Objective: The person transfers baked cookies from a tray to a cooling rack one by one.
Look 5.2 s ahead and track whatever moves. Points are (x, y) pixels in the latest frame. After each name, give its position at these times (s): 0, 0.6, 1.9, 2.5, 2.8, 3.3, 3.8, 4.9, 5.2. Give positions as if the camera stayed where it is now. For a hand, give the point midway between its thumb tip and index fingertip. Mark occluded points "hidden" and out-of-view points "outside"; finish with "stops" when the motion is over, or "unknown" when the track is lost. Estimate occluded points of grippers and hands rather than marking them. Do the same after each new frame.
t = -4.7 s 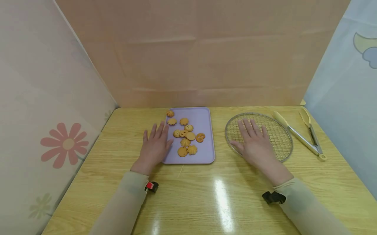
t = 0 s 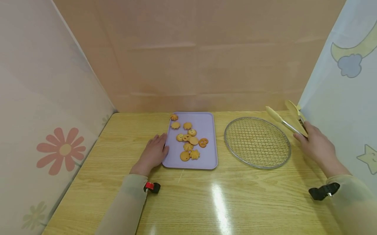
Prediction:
yellow-tipped metal tongs: (294, 124) (281, 120) (230, 117) (216, 119) (211, 119) (201, 119) (195, 119) (191, 119) (191, 119)
right hand: (306, 129) (289, 125) (240, 119) (226, 121) (220, 121) (210, 121) (203, 121) (199, 121) (198, 121)

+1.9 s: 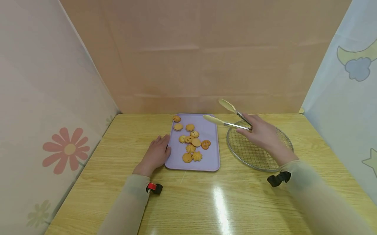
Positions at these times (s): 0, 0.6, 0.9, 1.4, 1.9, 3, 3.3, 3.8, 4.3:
yellow-tipped metal tongs: (233, 119) (219, 121) (213, 121) (203, 121) (198, 121) stops
right hand: (243, 121) (229, 122) (223, 123) (212, 122) (206, 123) (201, 123) stops

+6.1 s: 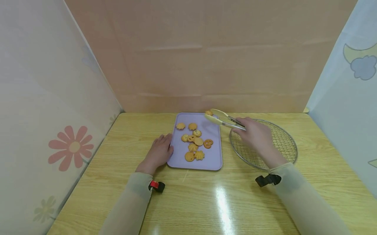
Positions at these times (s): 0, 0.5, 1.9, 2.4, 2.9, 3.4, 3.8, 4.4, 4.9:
yellow-tipped metal tongs: (227, 121) (240, 124) (265, 131) (267, 133) (267, 134) (267, 134) (267, 134) (258, 128) (246, 127)
golden-brown swirl cookie: (209, 114) (221, 115) (246, 121) (248, 124) (249, 125) stops
right hand: (238, 126) (250, 128) (279, 136) (282, 139) (281, 139) (282, 140) (281, 139) (270, 133) (258, 130)

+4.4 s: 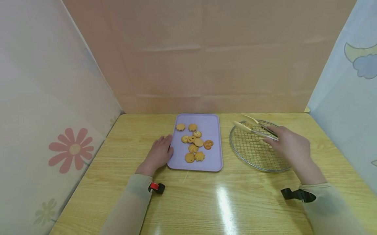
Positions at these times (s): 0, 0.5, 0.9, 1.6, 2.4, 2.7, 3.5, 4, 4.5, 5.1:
yellow-tipped metal tongs: (258, 129) (246, 127) (236, 126) (219, 129) (209, 131) (208, 131) (209, 130) (211, 128) (215, 126) (228, 124)
flower-shaped cookie: (193, 127) (193, 127) (193, 127) (193, 127) (193, 127) (193, 128) (195, 126) (198, 123) (202, 120) (213, 116)
right hand: (270, 134) (258, 131) (246, 130) (229, 133) (219, 134) (218, 134) (219, 133) (222, 132) (225, 130) (237, 128)

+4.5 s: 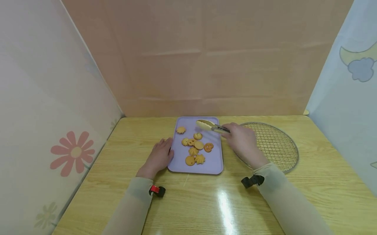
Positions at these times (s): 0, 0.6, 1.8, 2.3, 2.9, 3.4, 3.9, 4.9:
yellow-tipped metal tongs: (215, 128) (228, 126) (253, 131) (258, 137) (262, 142) (262, 143) (263, 143) (258, 135)
flower-shaped cookie: (203, 122) (213, 118) (238, 122) (241, 127) (241, 132) (241, 136) stops
right hand: (225, 132) (237, 130) (265, 136) (272, 140) (276, 146) (276, 147) (279, 147) (272, 139)

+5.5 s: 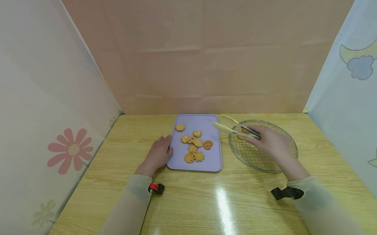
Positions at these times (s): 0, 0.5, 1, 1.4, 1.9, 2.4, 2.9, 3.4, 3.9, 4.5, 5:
yellow-tipped metal tongs: (237, 129) (223, 128) (212, 128) (205, 129) (198, 130) (196, 130) (195, 129) (196, 128) (197, 126) (203, 125) (214, 124)
flower-shaped cookie: (180, 127) (180, 127) (180, 127) (180, 127) (180, 127) (180, 127) (181, 127) (182, 125) (184, 123) (190, 120) (199, 119)
right hand: (250, 134) (235, 133) (222, 132) (215, 132) (208, 133) (206, 133) (205, 133) (205, 131) (206, 130) (214, 129) (226, 128)

